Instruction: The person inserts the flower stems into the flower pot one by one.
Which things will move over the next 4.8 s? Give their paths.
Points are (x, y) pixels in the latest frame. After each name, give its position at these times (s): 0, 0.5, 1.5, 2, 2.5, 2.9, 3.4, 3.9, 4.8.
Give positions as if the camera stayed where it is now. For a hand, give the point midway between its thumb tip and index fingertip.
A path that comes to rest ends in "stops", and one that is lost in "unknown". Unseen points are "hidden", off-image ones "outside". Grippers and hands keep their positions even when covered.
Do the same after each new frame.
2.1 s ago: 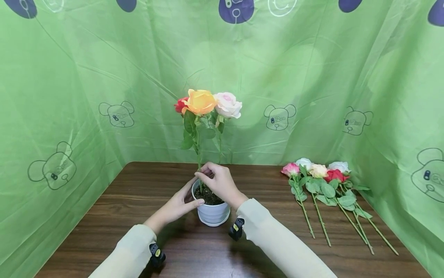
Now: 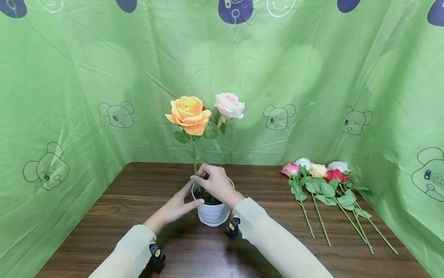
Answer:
right hand: (193, 179) (193, 177) (196, 178) (208, 177) (227, 177) (242, 180) (264, 185) (284, 193) (302, 205)

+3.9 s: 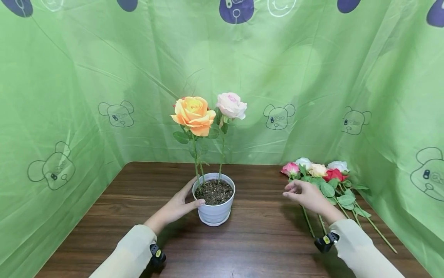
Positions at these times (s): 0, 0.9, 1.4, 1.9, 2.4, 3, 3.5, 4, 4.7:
bright pink rose: (289, 169) (289, 169) (290, 170) (287, 170) (286, 163) (284, 151) (282, 141) (281, 125) (278, 109)
right hand: (284, 192) (302, 205) (304, 209) (304, 209) (302, 206) (297, 201) (292, 193) (285, 182) (272, 168)

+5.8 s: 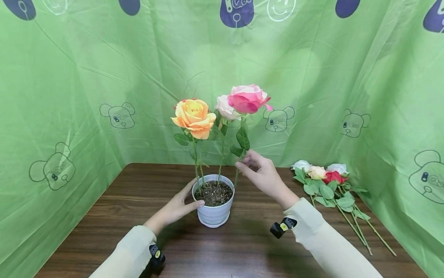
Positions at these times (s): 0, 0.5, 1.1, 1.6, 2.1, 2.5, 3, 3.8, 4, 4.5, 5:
bright pink rose: (248, 100) (232, 109) (224, 112) (217, 115) (211, 121) (210, 127) (211, 129) (214, 128) stops
right hand: (239, 166) (223, 170) unknown

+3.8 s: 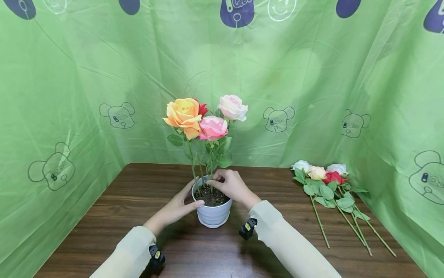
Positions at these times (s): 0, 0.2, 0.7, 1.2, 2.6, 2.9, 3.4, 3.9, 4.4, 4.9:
right hand: (208, 184) (208, 184) (210, 181) (219, 180) (263, 187) (278, 191) (300, 198) (314, 205) stops

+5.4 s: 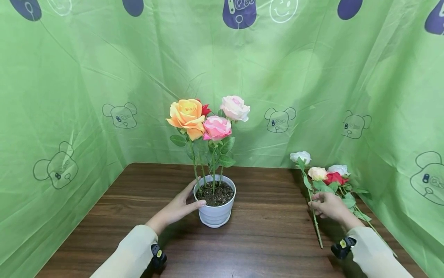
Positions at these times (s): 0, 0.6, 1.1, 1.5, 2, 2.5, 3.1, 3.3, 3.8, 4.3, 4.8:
white rose: (300, 158) (294, 137) (296, 117) (291, 103) (291, 89) (264, 78) (253, 84) (251, 91) (237, 96) (241, 103) (236, 108)
right hand: (312, 204) (301, 192) (292, 180) (283, 173) (270, 165) (251, 159) (236, 158) (234, 161) (228, 166) (226, 170) (224, 174)

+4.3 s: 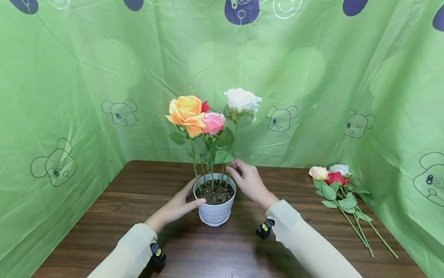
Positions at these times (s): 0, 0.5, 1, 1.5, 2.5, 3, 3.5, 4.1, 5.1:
white rose: (243, 101) (237, 106) (245, 106) (242, 107) (248, 108) (253, 110) stops
right hand: (227, 169) (224, 173) (227, 174) (226, 176) (226, 177) (228, 177) (230, 176) (253, 184) (305, 199)

